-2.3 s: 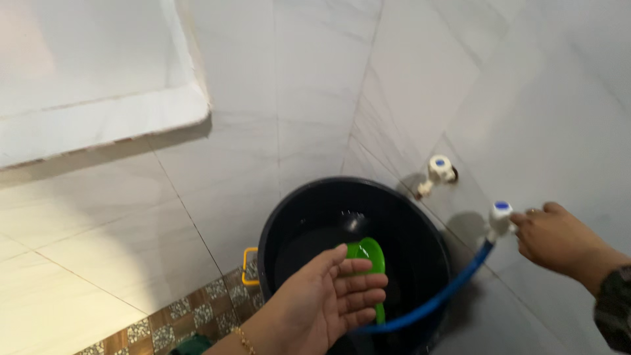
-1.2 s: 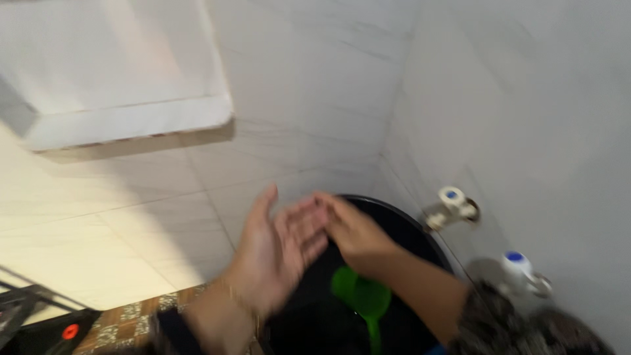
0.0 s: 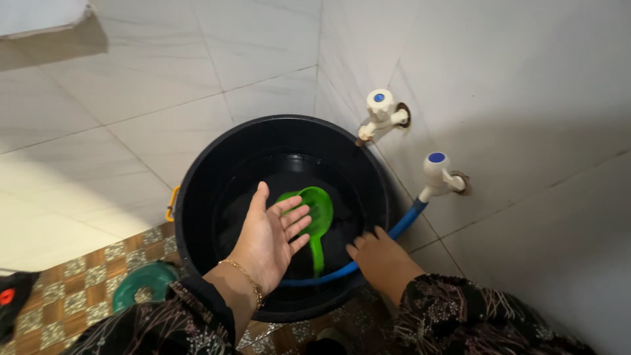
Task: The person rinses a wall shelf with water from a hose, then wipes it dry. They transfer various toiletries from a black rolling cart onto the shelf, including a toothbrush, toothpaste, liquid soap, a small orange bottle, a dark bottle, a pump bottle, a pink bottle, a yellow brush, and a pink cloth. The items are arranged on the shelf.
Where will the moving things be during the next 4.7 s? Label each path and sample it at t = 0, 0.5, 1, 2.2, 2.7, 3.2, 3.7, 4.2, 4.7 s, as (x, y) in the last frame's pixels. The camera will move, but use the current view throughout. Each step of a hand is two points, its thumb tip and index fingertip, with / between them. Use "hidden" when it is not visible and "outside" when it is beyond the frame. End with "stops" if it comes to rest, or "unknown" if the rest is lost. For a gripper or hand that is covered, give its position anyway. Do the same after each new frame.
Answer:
blue water hose: (343, 271) (330, 242) (262, 233) (188, 296) (101, 318) outside hidden hidden (165, 319)
left hand: (261, 182)/(300, 200) (276, 212)/(300, 234) (197, 186)/(211, 185) (164, 280)/(162, 273) (91, 121)/(150, 124) outside outside outside outside
right hand: (369, 264)/(352, 245) (342, 242)/(345, 237) (325, 249)/(326, 241) (7, 52)/(56, 81) outside outside outside outside (13, 25)/(68, 92)

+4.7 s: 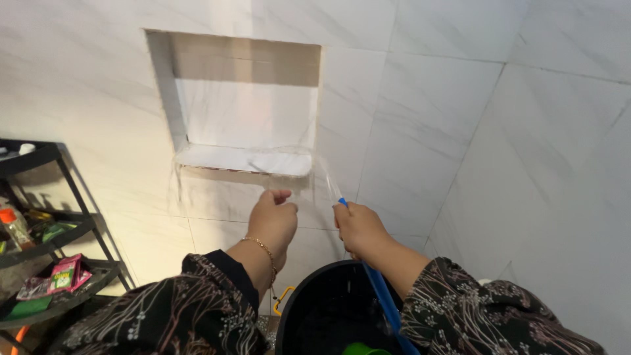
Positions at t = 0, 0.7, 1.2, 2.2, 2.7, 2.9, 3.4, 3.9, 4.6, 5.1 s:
blue water hose: (383, 296) (381, 300) (377, 299) (381, 297) (381, 300) (375, 303) (374, 311) (386, 352) outside outside
left hand: (296, 205)/(291, 193) (334, 209)/(338, 192) (294, 203)/(310, 169) (293, 276)/(304, 239) (292, 273)/(304, 229) (296, 264)/(297, 223) (380, 290)/(375, 281) (417, 264)/(421, 243) (409, 295)/(412, 280) (451, 345)/(473, 326)
right hand: (337, 206)/(338, 226) (333, 206)/(330, 208) (327, 203)/(330, 224) (333, 197)/(337, 221) (332, 201)/(335, 224) (343, 217)/(341, 235) (383, 240)/(374, 235) (427, 257)/(430, 237) outside outside

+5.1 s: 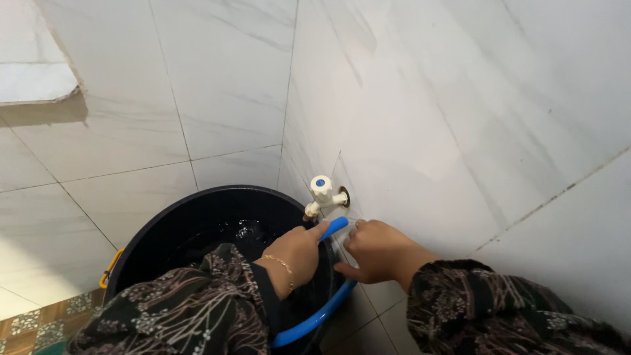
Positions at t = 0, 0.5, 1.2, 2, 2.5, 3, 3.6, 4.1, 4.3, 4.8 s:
blue water hose: (291, 334) (271, 347) (336, 318) hidden hidden hidden hidden hidden hidden hidden
white tap handle with blue cap: (363, 251) (363, 252) (374, 244) hidden hidden hidden hidden hidden hidden hidden
left hand: (307, 250)/(326, 222) (286, 232)/(290, 207) (227, 257)/(218, 225) unknown
right hand: (340, 271)/(367, 256) (328, 264)/(364, 255) (277, 271)/(297, 228) outside outside outside (12, 133)/(26, 109) outside/(9, 126) (36, 126)/(64, 106) outside

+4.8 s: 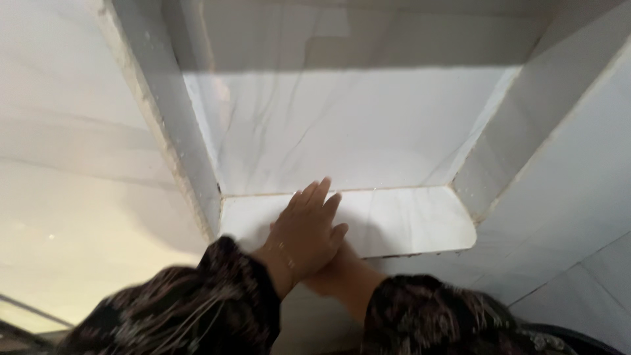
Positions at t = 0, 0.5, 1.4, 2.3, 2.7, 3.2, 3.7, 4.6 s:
left hand: (342, 226)/(334, 196) (319, 210)/(304, 187) (308, 236)/(298, 206) (339, 244)/(336, 219) (274, 237)/(261, 207) (322, 235)/(320, 208) (266, 237)/(241, 209) (259, 233)/(254, 238)
right hand: (283, 257)/(282, 237) (348, 224)/(348, 203) (312, 243)/(309, 213) (298, 263)/(285, 228) (404, 228)/(408, 198) (317, 243)/(310, 211) (401, 213)/(417, 217) (389, 217)/(412, 237)

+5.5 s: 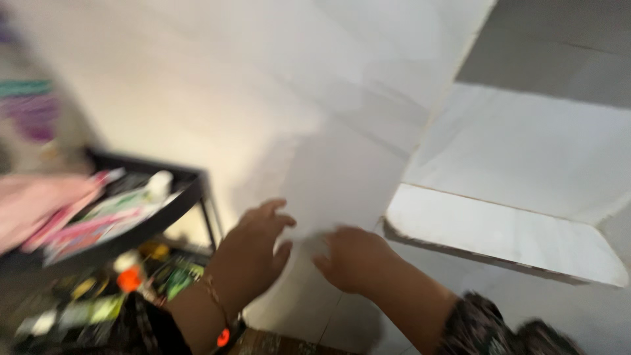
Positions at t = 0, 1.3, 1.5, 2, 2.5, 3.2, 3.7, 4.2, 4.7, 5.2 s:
Pepsodent toothpaste tube: hidden (120, 235) (120, 235) (105, 230) outside (20, 188) (264, 179) (416, 177) (440, 195) (412, 191)
pink and white toothbrush: hidden (131, 224) (131, 224) (121, 224) (23, 211) (71, 187) (287, 174) (426, 173) (439, 197) (407, 194)
left hand: (289, 245)/(291, 223) (121, 258)/(118, 231) (118, 252)/(115, 230) (90, 249)/(109, 221) (54, 241)/(10, 179) (120, 184)/(138, 187) (283, 230)/(271, 203) (407, 233)/(388, 199) (419, 232)/(402, 216) (417, 248)/(399, 232)
right hand: (319, 257)/(333, 245) (181, 232)/(194, 211) (195, 237)/(178, 179) (200, 216)/(183, 194) (98, 167)/(73, 165) (126, 128)/(55, 21) (273, 181)/(257, 187) (407, 182)/(395, 188) (428, 214)/(427, 214) (401, 215)/(409, 198)

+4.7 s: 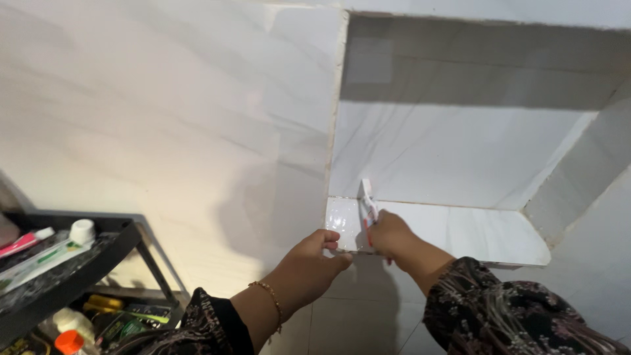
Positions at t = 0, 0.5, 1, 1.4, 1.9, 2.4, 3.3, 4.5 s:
Pepsodent toothpaste tube: (369, 212) (344, 212) (340, 224) (339, 230) stops
pink and white toothbrush: (374, 212) (344, 214) (359, 215) (364, 216) (391, 252) stops
Palmolive bottle with purple pump: outside outside outside outside outside outside outside (510, 185)
left hand: (349, 258)/(337, 240) (355, 271)/(341, 255) (346, 273)/(339, 259) (243, 233)/(242, 229) (44, 216)/(19, 203) outside outside (416, 223)/(408, 186)
right hand: (371, 228)/(371, 227) (347, 233)/(354, 213) (369, 229)/(374, 210) (368, 222)/(371, 202) (119, 251)/(114, 224) outside outside (474, 190)/(560, 154)

